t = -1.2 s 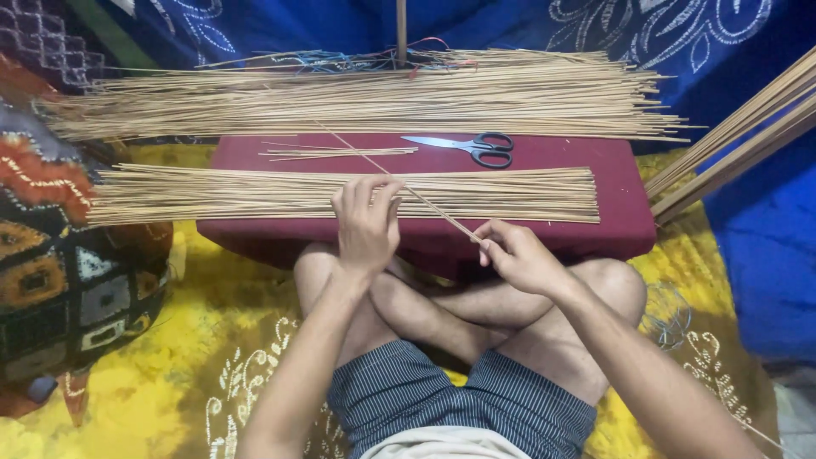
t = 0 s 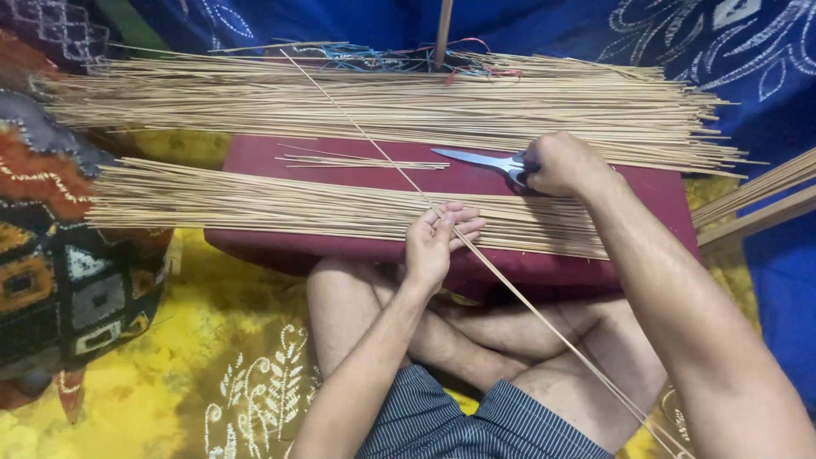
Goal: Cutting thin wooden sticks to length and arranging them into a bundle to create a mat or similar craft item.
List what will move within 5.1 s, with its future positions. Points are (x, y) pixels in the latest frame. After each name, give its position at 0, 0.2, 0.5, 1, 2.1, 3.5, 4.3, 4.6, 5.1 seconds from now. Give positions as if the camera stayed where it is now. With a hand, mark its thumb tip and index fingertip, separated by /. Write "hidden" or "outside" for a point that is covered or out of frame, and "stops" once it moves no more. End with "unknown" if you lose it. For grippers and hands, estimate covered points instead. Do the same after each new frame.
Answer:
black-handled scissors: (504, 164) (519, 173) (532, 188) (504, 197) (490, 197) (500, 167) stops
pair of long thin wooden sticks: (516, 292) (520, 290) (528, 297) (530, 304) (530, 307) (563, 341) (591, 272) (619, 279) (585, 263)
left hand: (447, 214)/(457, 204) (452, 211)/(465, 201) (454, 207)/(466, 198) (457, 214)/(470, 200) (461, 215)/(474, 204) (455, 215)/(466, 205) (333, 181)/(345, 167) (454, 257)/(448, 251) (417, 244)/(415, 250)
right hand: (532, 184)/(533, 169) (548, 194)/(546, 174) (537, 227)/(564, 197) (524, 210)/(544, 202) (508, 217)/(534, 187) (519, 174)/(522, 168) (527, 260)/(525, 269) (522, 261)/(517, 262) (565, 263)/(554, 261)

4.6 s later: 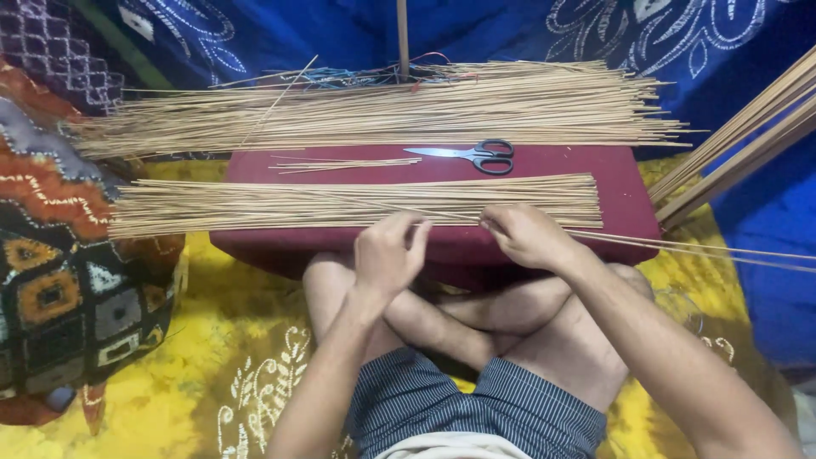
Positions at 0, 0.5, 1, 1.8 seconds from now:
pair of long thin wooden sticks: (580, 235) (551, 225) (478, 226) (367, 204)
left hand: (431, 228)/(426, 224) (400, 223)/(399, 229) (453, 229)/(457, 228) (423, 202)/(427, 201)
right hand: (494, 228)/(491, 231) (535, 229)/(526, 229) (496, 234)/(490, 235) (583, 204)/(577, 198)

